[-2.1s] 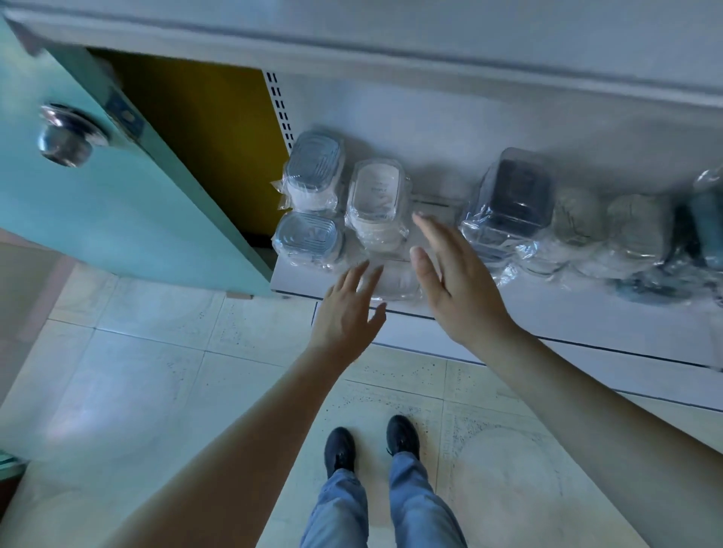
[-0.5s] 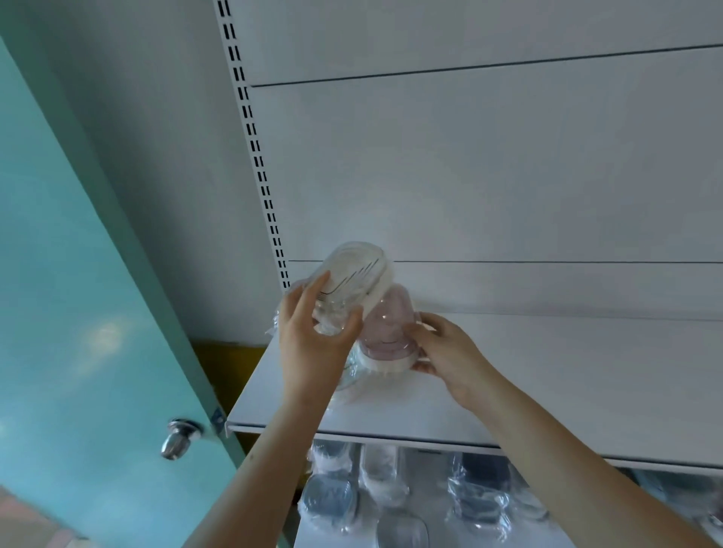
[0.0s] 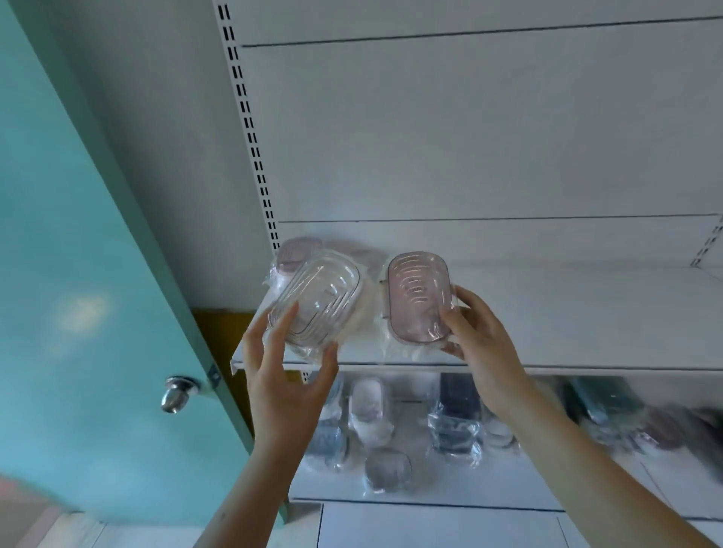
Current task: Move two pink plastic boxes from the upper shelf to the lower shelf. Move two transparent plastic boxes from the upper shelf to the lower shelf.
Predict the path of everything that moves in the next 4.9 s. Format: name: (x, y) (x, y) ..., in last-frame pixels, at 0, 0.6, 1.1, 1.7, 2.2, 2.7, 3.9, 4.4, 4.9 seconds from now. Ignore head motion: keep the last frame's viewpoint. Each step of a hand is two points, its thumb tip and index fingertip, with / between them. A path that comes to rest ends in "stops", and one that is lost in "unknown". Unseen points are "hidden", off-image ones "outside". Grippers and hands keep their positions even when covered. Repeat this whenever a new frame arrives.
clear plastic box with white base: (319, 299) (383, 444) (520, 438) (553, 405) (544, 398) stops
pink plastic box: (418, 298) (476, 454) (615, 463) (644, 458) (651, 461) (680, 443) (664, 417) (680, 412) (717, 425)
left hand: (337, 345)/(297, 306) (391, 501)/(358, 442) (527, 486)/(499, 433) (569, 429)/(541, 402) (568, 422)/(525, 384) (604, 449)/(577, 419) (644, 500)/(622, 476) (643, 481)/(621, 458) (657, 485)/(623, 458)
right hand: (440, 307)/(441, 286) (503, 465)/(503, 441) (638, 475)/(638, 459) (663, 465)/(661, 454) (672, 471)/(669, 459) (704, 456)/(706, 445) (687, 422)/(676, 428) (678, 404)/(673, 401) (638, 395)/(618, 374)

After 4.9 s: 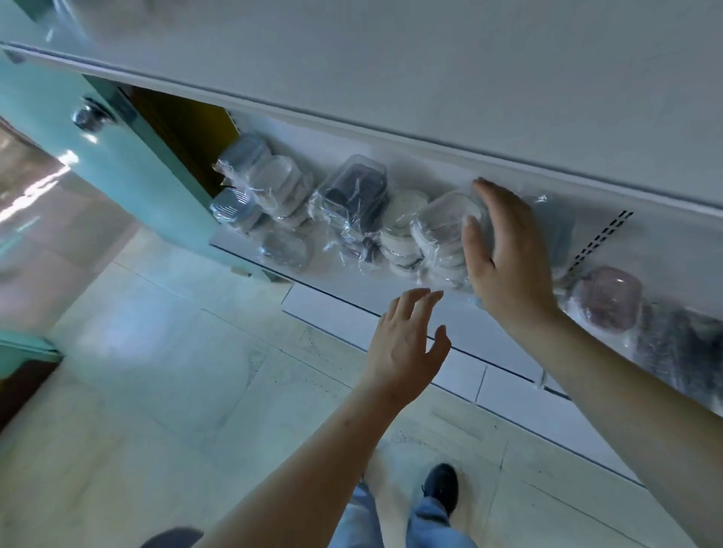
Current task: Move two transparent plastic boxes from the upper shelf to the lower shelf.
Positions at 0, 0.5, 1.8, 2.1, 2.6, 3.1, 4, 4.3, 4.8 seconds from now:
greenish clear plastic box: outside outside outside outside outside (123, 7) (163, 192) (194, 247) (172, 274)
greyish clear plastic box: outside outside outside outside outside outside (271, 180) (275, 220) (258, 239)
left hand: (441, 324)/(435, 291) (322, 312)/(316, 274) outside outside outside (128, 39)/outside (159, 240)/(149, 152) (187, 282)/(184, 223) (172, 299)/(159, 263)
right hand: (470, 215)/(478, 186) (303, 209)/(300, 165) outside outside (190, 7)/outside (190, 3)/outside (220, 230)/(264, 136) (243, 258)/(276, 180) (230, 255)/(275, 221)

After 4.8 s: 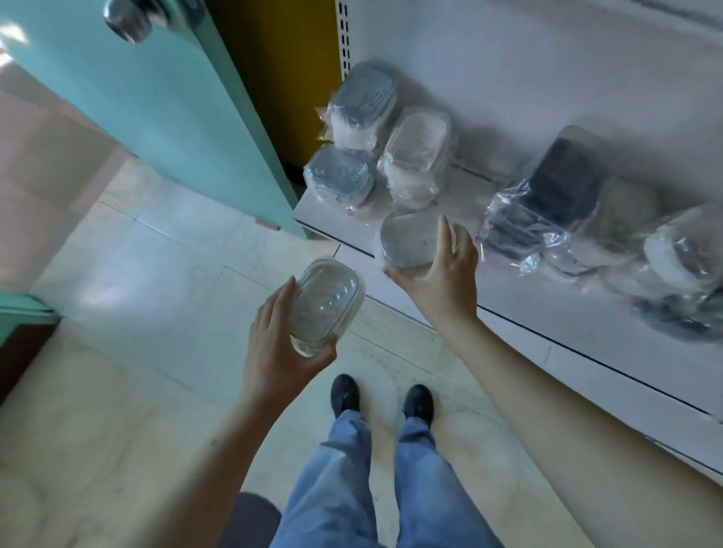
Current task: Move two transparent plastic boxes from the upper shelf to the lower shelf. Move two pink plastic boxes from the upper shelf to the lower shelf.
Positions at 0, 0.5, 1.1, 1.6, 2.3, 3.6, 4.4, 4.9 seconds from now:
clear plastic box with white base: (689, 246) (689, 246) (689, 246) (711, 249) outside stops
greenish clear plastic box: (325, 303) (311, 286) (517, 261) (683, 226) (662, 213) (654, 222) stops
left hand: (333, 341)/(294, 280) (319, 320)/(283, 261) (519, 309)/(481, 218) (688, 267)/(641, 194) (674, 241)/(642, 193) (643, 310)/(645, 260) outside (523, 1)/outside
right hand: (385, 266)/(444, 219) (375, 260)/(433, 215) (692, 241)/outside (685, 274)/outside (720, 269)/outside outside unknown

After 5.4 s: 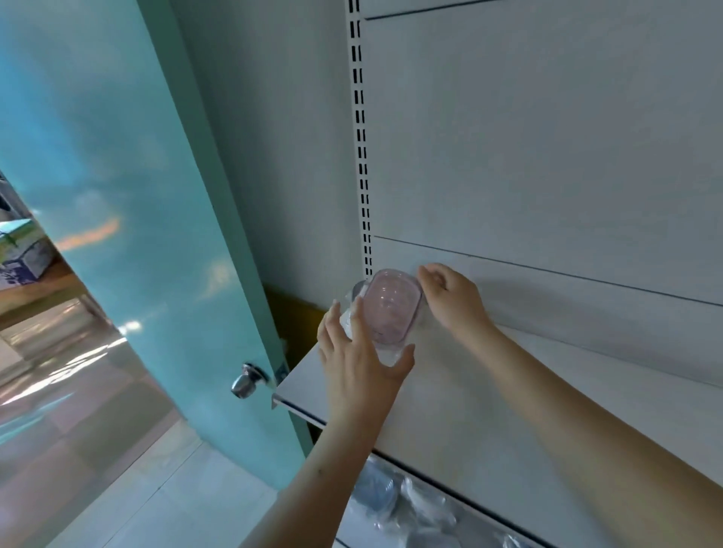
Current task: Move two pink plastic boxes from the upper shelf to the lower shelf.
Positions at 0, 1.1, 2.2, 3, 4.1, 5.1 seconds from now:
pink plastic box: (389, 306) (316, 337) outside outside outside outside
pink plastic box: (360, 293) (415, 327) hidden outside hidden hidden
left hand: (415, 344)/(359, 295) (331, 379)/(294, 320) outside outside outside outside
right hand: (419, 270)/(418, 280) (413, 370)/(460, 294) unknown

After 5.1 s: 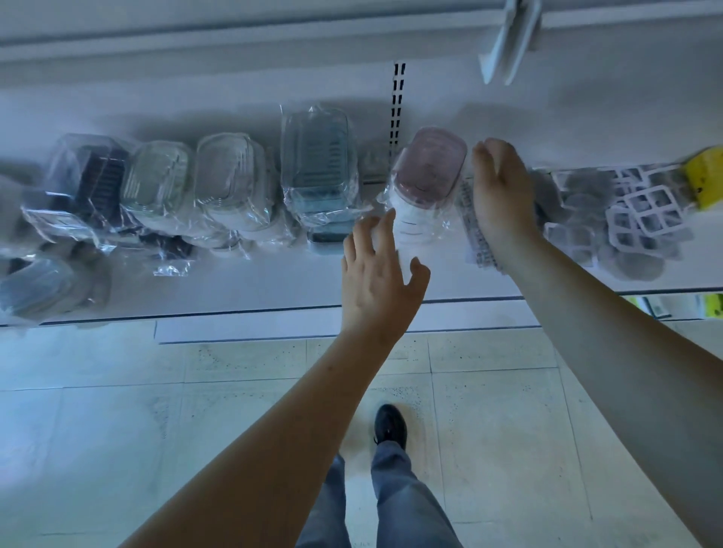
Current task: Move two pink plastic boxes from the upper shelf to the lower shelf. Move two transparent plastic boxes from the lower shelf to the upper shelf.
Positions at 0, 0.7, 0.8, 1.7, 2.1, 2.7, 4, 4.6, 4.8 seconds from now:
left hand: (413, 261)/(388, 215) (249, 340)/(234, 293) (177, 364)/(166, 313) outside outside outside outside unknown
right hand: (480, 145)/(475, 154) (173, 171)/(201, 115) (48, 189)/(87, 120) outside outside outside outside unknown

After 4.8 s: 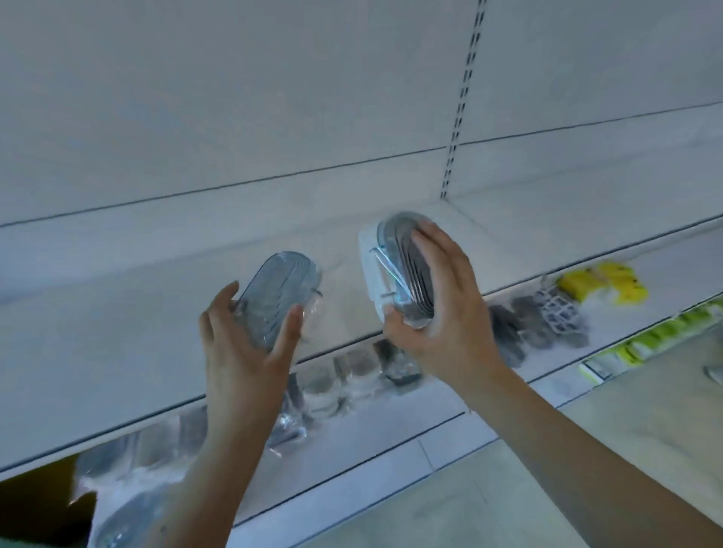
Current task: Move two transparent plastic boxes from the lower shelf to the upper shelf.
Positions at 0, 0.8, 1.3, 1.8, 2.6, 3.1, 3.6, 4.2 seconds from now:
bluish clear plastic box: (278, 298) (449, 195) (497, 186) (491, 189) (521, 201) hidden hidden hidden
bluish clear plastic box: (400, 269) (508, 181) (517, 187) (514, 190) (477, 197) (477, 197) hidden hidden
left hand: (295, 312)/(236, 281) (460, 192)/(413, 188) (519, 186)/(462, 178) (504, 210)/(466, 177) (524, 200)/(465, 189) (478, 376)/(429, 353) outside outside/(82, 547)
right hand: (391, 302)/(415, 235) (504, 196)/(511, 160) (517, 205)/(508, 169) (520, 210)/(509, 168) (535, 157)/(511, 122) (438, 283)/(381, 224) outside/(100, 539) (84, 501)/(76, 450)

